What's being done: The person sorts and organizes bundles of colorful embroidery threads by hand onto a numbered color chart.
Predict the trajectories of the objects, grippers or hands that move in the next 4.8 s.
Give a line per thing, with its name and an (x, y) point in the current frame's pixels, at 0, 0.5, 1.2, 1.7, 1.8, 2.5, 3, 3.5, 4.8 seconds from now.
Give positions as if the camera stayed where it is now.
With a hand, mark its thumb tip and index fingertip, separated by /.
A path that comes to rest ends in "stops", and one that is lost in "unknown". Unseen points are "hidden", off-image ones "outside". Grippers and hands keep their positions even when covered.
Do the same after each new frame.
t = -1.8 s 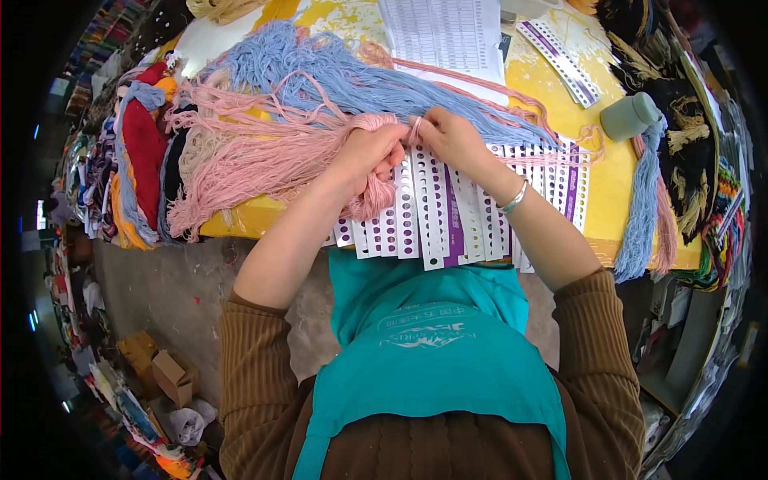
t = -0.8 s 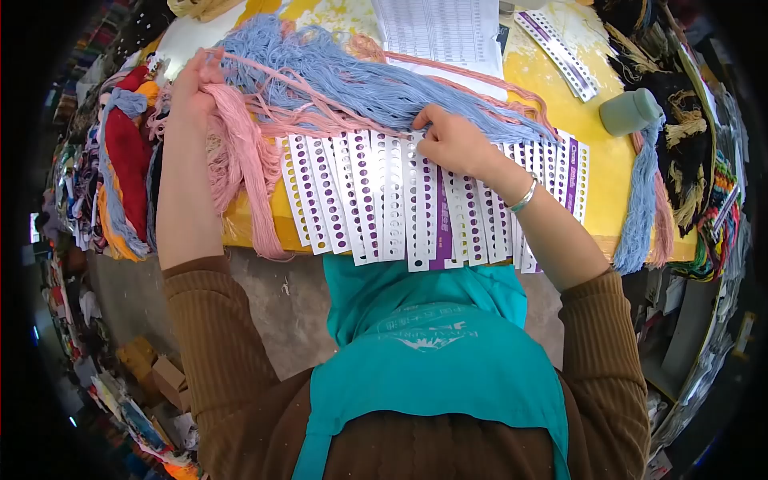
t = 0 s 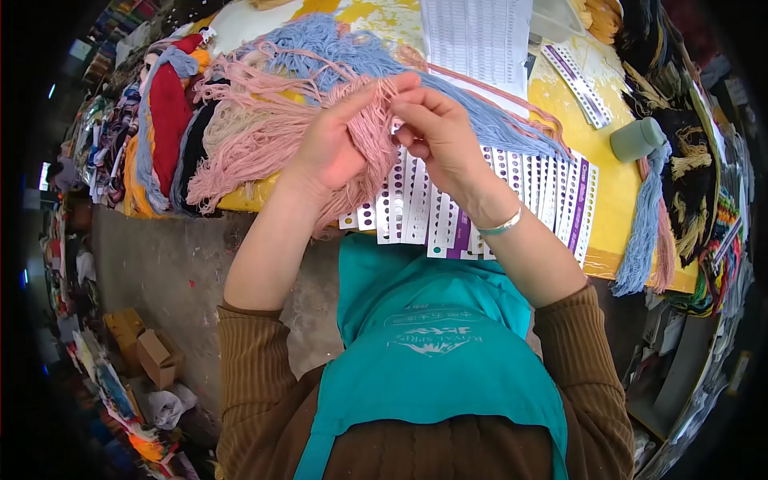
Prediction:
pink thread bundle: (306, 130) (303, 130) (302, 124) (298, 123) (297, 124) (184, 178) (264, 124) (332, 125) (333, 125)
pink thread strand: hidden hidden hidden hidden hidden (643, 102) (483, 79) (548, 158) (550, 161)
white and purple punched thread card: (449, 222) (449, 222) (449, 222) (449, 222) (449, 222) (449, 222) (449, 222) (449, 222) (468, 201)
left hand: (369, 84)/(410, 84) (391, 102)/(403, 85) (372, 70)/(406, 78) (379, 79)/(396, 76) (371, 78)/(388, 81) (72, 169)/(75, 171) (351, 44)/(351, 40) (449, 125)/(447, 133) (454, 140)/(457, 143)
right hand: (398, 105)/(396, 109) (413, 110)/(413, 115) (395, 96)/(395, 100) (403, 89)/(406, 94) (403, 90)/(406, 97) (694, 78)/(691, 78) (534, 108)/(526, 88) (463, 137)/(461, 127) (465, 138)/(465, 135)

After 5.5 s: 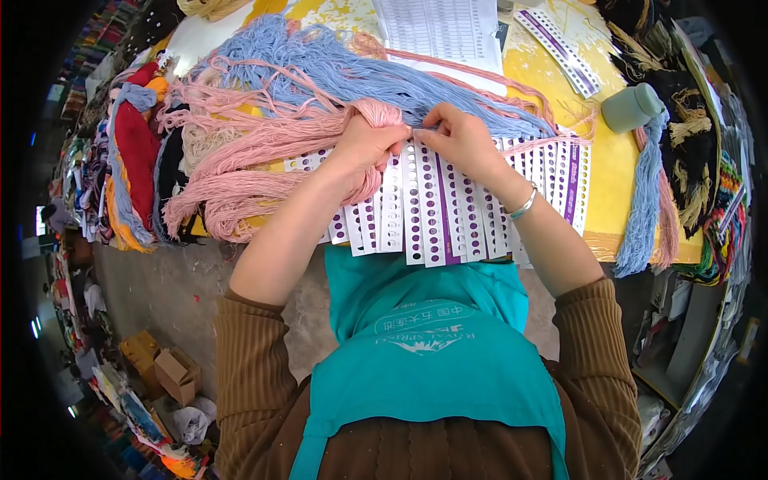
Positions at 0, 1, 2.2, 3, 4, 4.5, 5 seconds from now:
pink thread bundle: (286, 142) (260, 148) (250, 145) (237, 161) (241, 154) stops
white and purple punched thread card: (440, 200) (440, 199) (432, 246) stops
left hand: (408, 130)/(402, 139) (377, 107)/(371, 109) (331, 117)/(370, 107) (329, 129)/(351, 106) (348, 126)/(354, 101) (349, 127)/(357, 99) (328, 106)/(368, 100)
right hand: (420, 139)/(432, 128) (419, 131)/(431, 123) (360, 130)/(361, 135) (376, 126)/(379, 126) (372, 125)/(373, 132) (367, 127)/(370, 134) (352, 129)/(354, 133)

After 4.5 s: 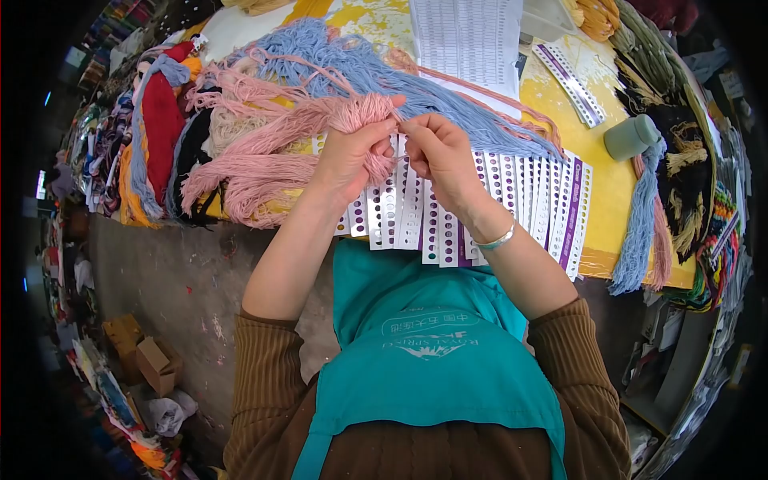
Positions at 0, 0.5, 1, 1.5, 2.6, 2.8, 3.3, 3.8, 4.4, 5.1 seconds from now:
pink thread bundle: (292, 130) (293, 129) (291, 130) (290, 133) (291, 131) (338, 135) (345, 153) (352, 158) (335, 147) (342, 142)
pink thread strand: hidden hidden hidden (389, 107) (494, 106) (568, 171) stops
left hand: (394, 123)/(401, 101) (379, 101)/(410, 103) (387, 115)/(401, 101) (309, 106)/(321, 104) (400, 104)/(414, 89) (471, 155)/(464, 160) (462, 185)/(463, 178) (461, 194)/(464, 178) (452, 145)/(453, 149) (464, 147)/(467, 149)
right hand: (408, 126)/(409, 132) (395, 125)/(395, 129) (409, 125)/(414, 128) (424, 99)/(422, 111) (527, 134)/(519, 103) (474, 166)/(466, 134) (473, 160)/(472, 156) (476, 139)/(474, 135) (474, 139)/(476, 139) (479, 143)/(478, 140)

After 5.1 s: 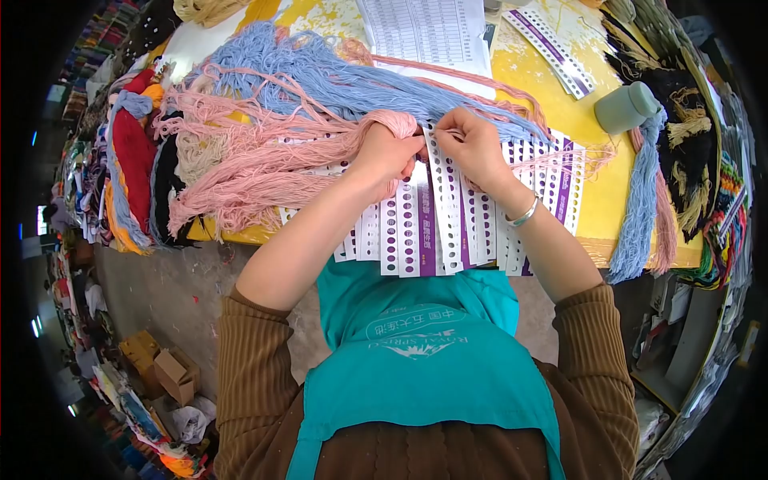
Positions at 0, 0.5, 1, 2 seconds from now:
pink thread bundle: (288, 158) (277, 161) (282, 150) (233, 159)
pink thread strand: (546, 158) (546, 159) (547, 157) (307, 121)
left hand: (423, 141)/(427, 143) (397, 138)/(401, 144) (427, 140)/(430, 146) (165, 97)/(184, 82)
right hand: (441, 134)/(440, 130) (426, 142)/(431, 135) (424, 127)/(429, 127) (432, 143)/(431, 130)

